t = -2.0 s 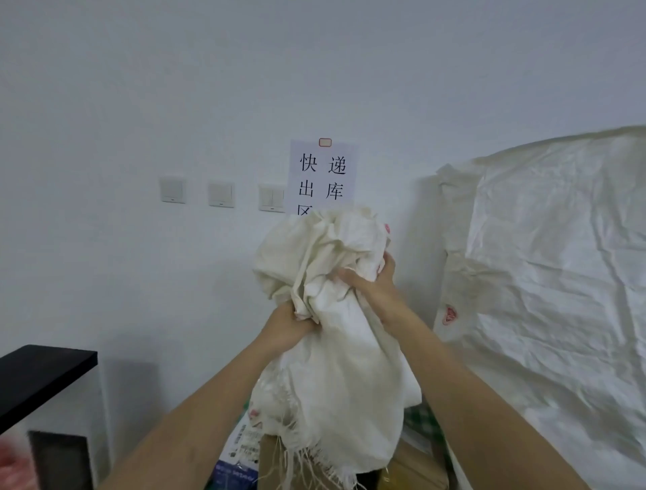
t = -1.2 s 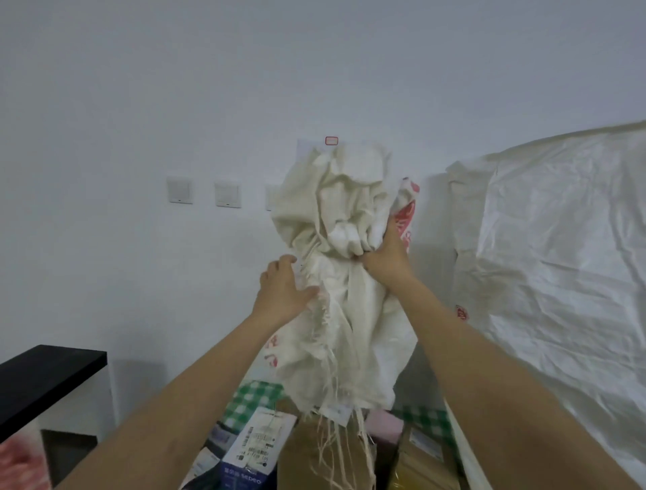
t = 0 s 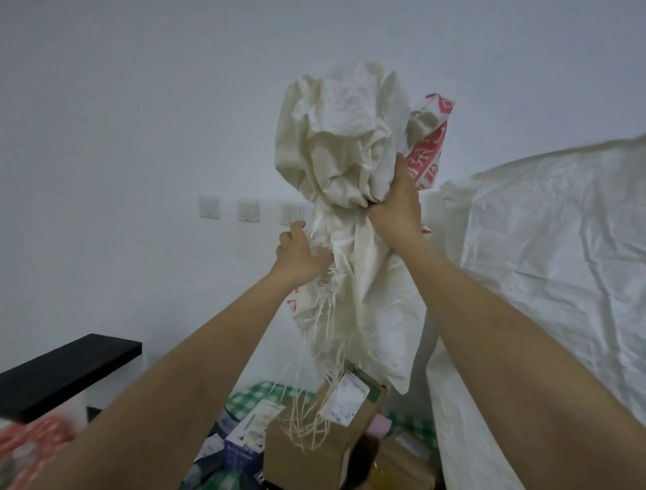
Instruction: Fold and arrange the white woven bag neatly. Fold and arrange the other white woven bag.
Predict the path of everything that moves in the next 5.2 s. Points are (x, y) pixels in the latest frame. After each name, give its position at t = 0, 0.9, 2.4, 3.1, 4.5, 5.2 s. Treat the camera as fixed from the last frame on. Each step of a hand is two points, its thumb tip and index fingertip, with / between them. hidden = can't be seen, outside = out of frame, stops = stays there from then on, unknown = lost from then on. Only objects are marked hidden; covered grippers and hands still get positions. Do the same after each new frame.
white woven bag with red and green print: (358, 227) (419, 255) outside outside outside outside
left hand: (333, 250)/(303, 222) (368, 261)/(308, 204) outside outside outside outside
right hand: (377, 203)/(385, 156) (426, 203)/(433, 141) outside outside outside outside

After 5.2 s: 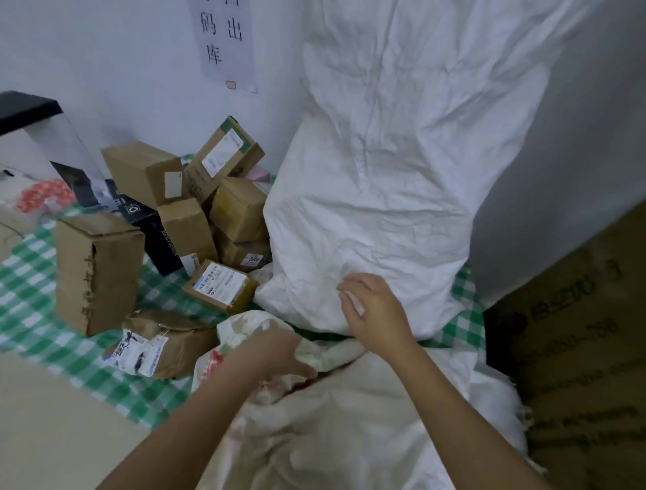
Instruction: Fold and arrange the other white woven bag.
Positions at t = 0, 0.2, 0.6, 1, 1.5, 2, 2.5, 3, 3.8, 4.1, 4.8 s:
white woven bag with red and green print: (348, 414) (334, 395) (334, 395) hidden hidden hidden hidden hidden hidden hidden hidden
large plain white woven bag: (404, 141) (404, 141) (404, 141) (425, 11) (389, 8) (381, 34) outside outside (269, 117) (263, 142) (299, 170)
left hand: (318, 371)/(303, 335) (336, 261)/(325, 238) (405, 50)/(399, 10) outside outside outside outside outside outside outside (331, 19)/(330, 25)
right hand: (343, 292)/(338, 286) (377, 204)/(374, 199) (425, 69)/(432, 53) (460, 6)/(485, 2) (381, 68)/(412, 35) (331, 110)/(397, 90) (443, 6)/(428, 36) outside outside/(415, 11) (401, 2)/(390, 28) (395, 147)/(448, 125)

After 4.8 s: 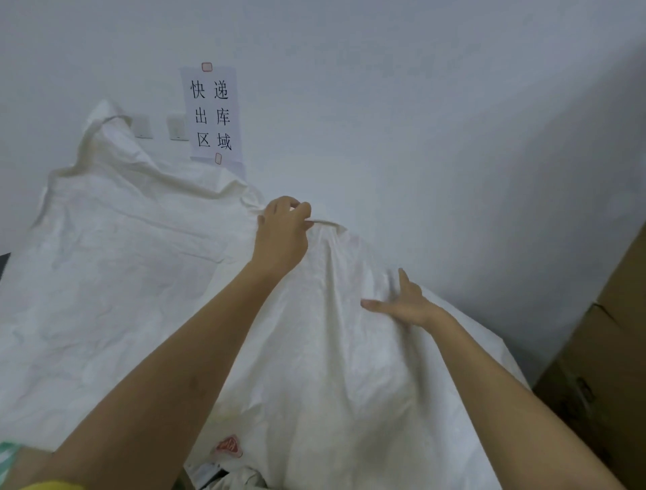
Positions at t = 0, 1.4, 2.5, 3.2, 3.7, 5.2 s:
large plain white woven bag: (278, 333) (302, 328) (392, 270) (390, 312) (383, 316) (368, 328)
left hand: (301, 219)/(300, 221) (298, 215)/(298, 220) (307, 313)/(297, 316) (322, 295)/(315, 301) (309, 314)/(310, 315) (315, 287)/(313, 300)
right hand: (358, 299)/(401, 272) (400, 240)/(402, 245) (342, 234)/(353, 237) (336, 297)/(342, 300) (408, 270)/(408, 221) (448, 207)/(442, 212)

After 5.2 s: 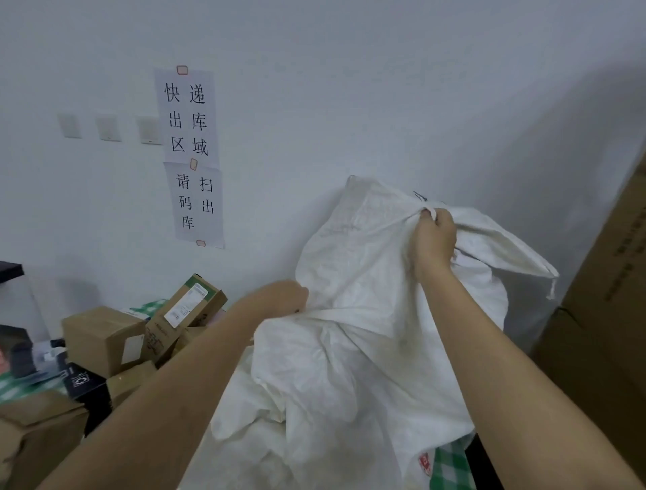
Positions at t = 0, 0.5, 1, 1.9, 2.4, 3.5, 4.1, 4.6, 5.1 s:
large plain white woven bag: (353, 338) (360, 327) (361, 312) (360, 310) (355, 288) (332, 325) (330, 347) (341, 345) (342, 342)
left hand: (298, 298)/(297, 311) (366, 244)/(355, 167) (361, 191)/(354, 183) (342, 191)/(331, 178) (312, 158)/(323, 150) (267, 232)/(267, 235) (272, 248)/(270, 255) (288, 309)/(277, 312) (276, 316)/(279, 314)
right hand: (429, 216)/(423, 222) (418, 205)/(431, 215) (390, 190)/(398, 188) (383, 218)/(397, 199) (396, 164)/(393, 166) (350, 254)/(371, 212) (345, 306)/(360, 293) (358, 304)/(371, 299) (371, 301)/(419, 284)

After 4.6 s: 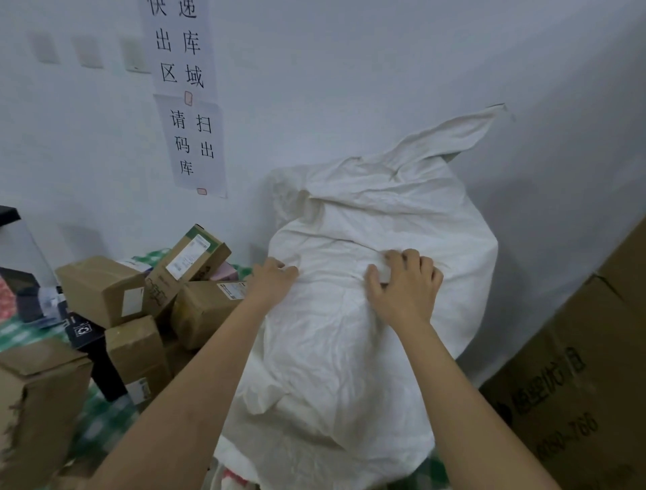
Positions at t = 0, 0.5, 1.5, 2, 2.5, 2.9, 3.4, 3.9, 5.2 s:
large plain white woven bag: (353, 308) (355, 304) (346, 303) (345, 300) (346, 300) (348, 288) (348, 286) (359, 290) (362, 287)
left hand: (296, 268)/(284, 269) (283, 274)/(286, 272) (304, 253)/(277, 274) (298, 261)/(280, 270) (285, 264)/(278, 265) (276, 244)/(280, 248) (278, 240)/(280, 241) (300, 241)/(304, 241) (307, 264)/(325, 251)
right hand: (375, 265)/(389, 260) (389, 263)/(446, 245) (412, 268)/(408, 292) (406, 272)/(411, 281) (409, 261)/(412, 280) (410, 266)/(409, 282) (388, 265)/(417, 249) (358, 265)/(370, 267) (322, 224)/(363, 182)

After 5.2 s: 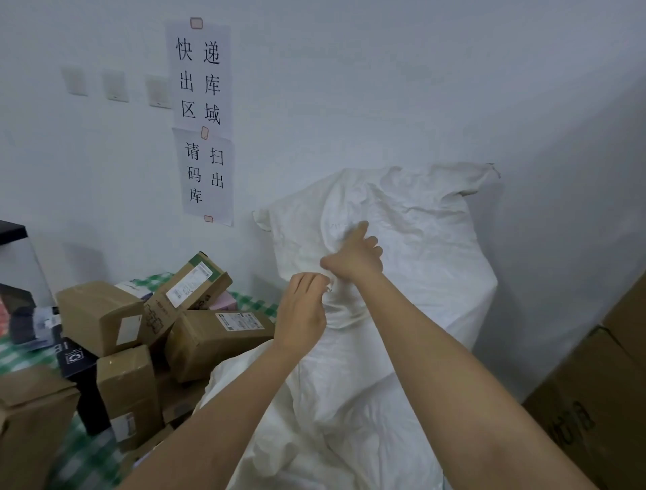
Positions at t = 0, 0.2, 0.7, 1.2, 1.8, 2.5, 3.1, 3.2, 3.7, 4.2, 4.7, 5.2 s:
large plain white woven bag: (363, 328) (363, 326) (363, 320) (369, 312) (376, 309) (381, 309) (360, 235) (363, 208) (386, 250) (362, 294) (368, 294) (374, 294)
left hand: (308, 302)/(328, 291) (317, 294)/(328, 292) (311, 255)/(289, 263) (335, 266)/(329, 258) (322, 227)/(323, 233) (332, 274)/(325, 236) (344, 127)/(331, 129) (350, 86)/(335, 86) (304, 195)/(318, 189) (298, 249)/(302, 249) (306, 244)/(318, 248) (323, 235)/(310, 227)
right hand: (325, 262)/(368, 223) (349, 257)/(357, 247) (360, 253)/(362, 257) (359, 256)/(367, 259) (393, 233)/(393, 237) (393, 244)/(387, 243) (424, 128)/(416, 119) (442, 87)/(432, 76) (387, 223)/(387, 217) (373, 260)/(384, 263) (402, 262)/(401, 183) (429, 215)/(433, 190)

